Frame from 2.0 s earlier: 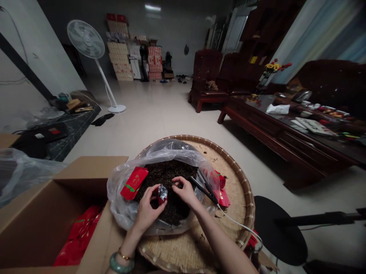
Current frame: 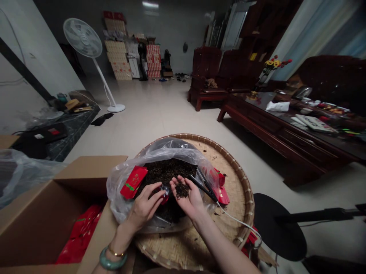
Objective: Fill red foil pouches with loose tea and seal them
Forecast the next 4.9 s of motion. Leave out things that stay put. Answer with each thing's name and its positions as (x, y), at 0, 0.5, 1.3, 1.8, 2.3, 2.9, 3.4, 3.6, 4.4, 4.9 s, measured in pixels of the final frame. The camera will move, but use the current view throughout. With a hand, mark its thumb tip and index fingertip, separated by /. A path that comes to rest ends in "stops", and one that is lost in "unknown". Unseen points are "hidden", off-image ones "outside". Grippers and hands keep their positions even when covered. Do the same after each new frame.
handful of loose tea leaves: (182, 190) (175, 181) (169, 184) (167, 189) hidden hidden hidden hidden hidden hidden
left hand: (158, 199)/(166, 192) (166, 197)/(169, 197) (166, 198)/(165, 196) (164, 197)/(164, 195) (163, 197)/(163, 196) (162, 198)/(165, 197) (162, 198)/(165, 197) (163, 199)/(166, 198) (164, 197)/(161, 177) (166, 203)/(169, 188)
right hand: (183, 179)/(181, 177) (177, 169)/(172, 171) (175, 172)/(168, 173) (174, 178)/(162, 181) (169, 200)/(160, 187) (174, 194)/(162, 185) (168, 192)/(165, 190) (169, 190)/(165, 187) (177, 190)/(174, 192) (186, 193)/(181, 196)

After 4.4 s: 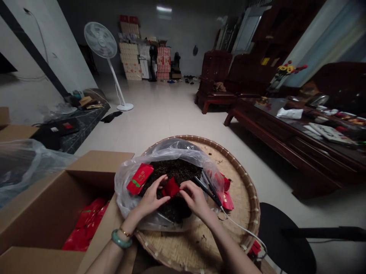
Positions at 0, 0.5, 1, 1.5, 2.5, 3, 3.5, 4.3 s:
red foil pouch: (170, 188) (176, 192) (172, 212) (180, 201) (178, 193) (176, 193) (174, 195) (170, 188)
left hand: (168, 196)/(167, 176) (171, 202)/(174, 187) (174, 203)/(175, 202) (180, 209)/(179, 203) (177, 196)/(177, 191) (170, 198)/(176, 194) (169, 193)/(172, 195) (167, 189)/(171, 184)
right hand: (182, 190)/(179, 192) (191, 193)/(186, 196) (182, 217)/(180, 194) (185, 201)/(182, 199) (185, 198)/(183, 186) (183, 199)/(176, 192) (181, 202)/(177, 197) (172, 209)/(169, 205)

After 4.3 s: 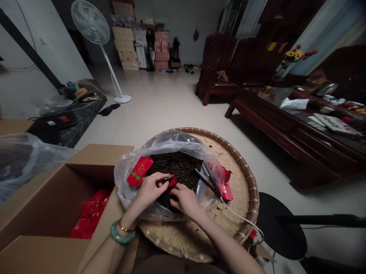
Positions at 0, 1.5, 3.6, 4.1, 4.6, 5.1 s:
red foil pouch: (170, 181) (177, 187) (186, 183) (188, 183) (186, 193) (186, 199)
left hand: (167, 182)/(171, 176) (173, 185)/(175, 186) unknown
right hand: (172, 200)/(169, 197) (182, 188)/(178, 186) (199, 184)/(199, 184) (201, 185)/(200, 184) (198, 188)/(197, 184) (188, 194)/(191, 197)

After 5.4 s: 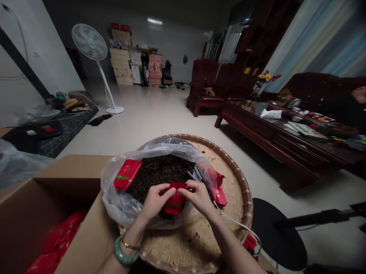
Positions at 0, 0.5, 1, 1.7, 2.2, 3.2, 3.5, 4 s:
black handheld heat sealer: (196, 180) (196, 180) (197, 178) (189, 188) (188, 184) (186, 182) (186, 182) (195, 182)
left hand: (177, 190)/(178, 190) (178, 185)/(178, 188) (183, 189)/(180, 187) (184, 198)/(182, 193) (183, 197)/(181, 195) (177, 188)/(179, 194) (175, 187)/(178, 194) (172, 185)/(174, 185)
right hand: (177, 189)/(182, 196) (178, 183)/(181, 188) (194, 181)/(196, 169) (193, 197)/(184, 183) (191, 190)/(182, 183) (186, 188)/(180, 184) (185, 189)/(179, 183) (195, 186)/(193, 176)

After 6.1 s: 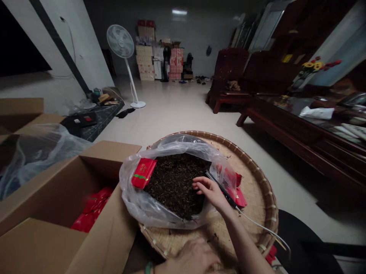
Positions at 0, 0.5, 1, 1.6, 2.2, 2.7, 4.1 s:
red foil pouch: (144, 173) (148, 166) (147, 173) (146, 171) (185, 186) (187, 191) (185, 184)
left hand: outside/(220, 268) (152, 168)/(150, 163) (147, 170)/(146, 169) (143, 169)/(145, 170) (183, 188)/(183, 182) (187, 187)/(187, 189) (174, 183)/(173, 171)
right hand: (196, 181)/(193, 181) (198, 182)/(195, 181) (196, 182)/(194, 182) (192, 183)/(190, 184) (191, 184)/(188, 178) (196, 185)/(192, 172) (194, 180)/(184, 185)

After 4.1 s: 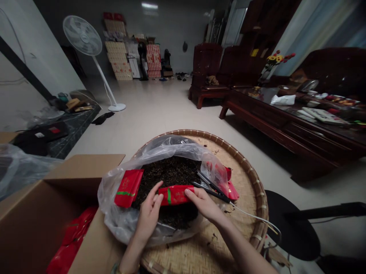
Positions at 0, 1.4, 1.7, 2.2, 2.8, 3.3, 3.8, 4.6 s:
red foil pouch: (175, 196) (157, 193) (157, 194) (155, 193) (154, 191) (156, 194) (164, 195) (170, 192)
handful of loose tea leaves: hidden hidden hidden hidden (174, 185) (175, 184) (182, 183) (177, 182)
left hand: (163, 195)/(162, 181) (157, 199)/(152, 187) (156, 199)/(152, 187) (154, 198)/(149, 187) (154, 197)/(149, 186) (155, 199)/(151, 188) (163, 199)/(161, 188) (170, 197)/(167, 184)
right hand: (185, 189)/(175, 196) (172, 201)/(166, 187) (174, 194)/(167, 187) (173, 192)/(167, 187) (176, 175)/(172, 174) (178, 174)/(171, 170) (183, 173)/(179, 170) (187, 166)/(174, 167)

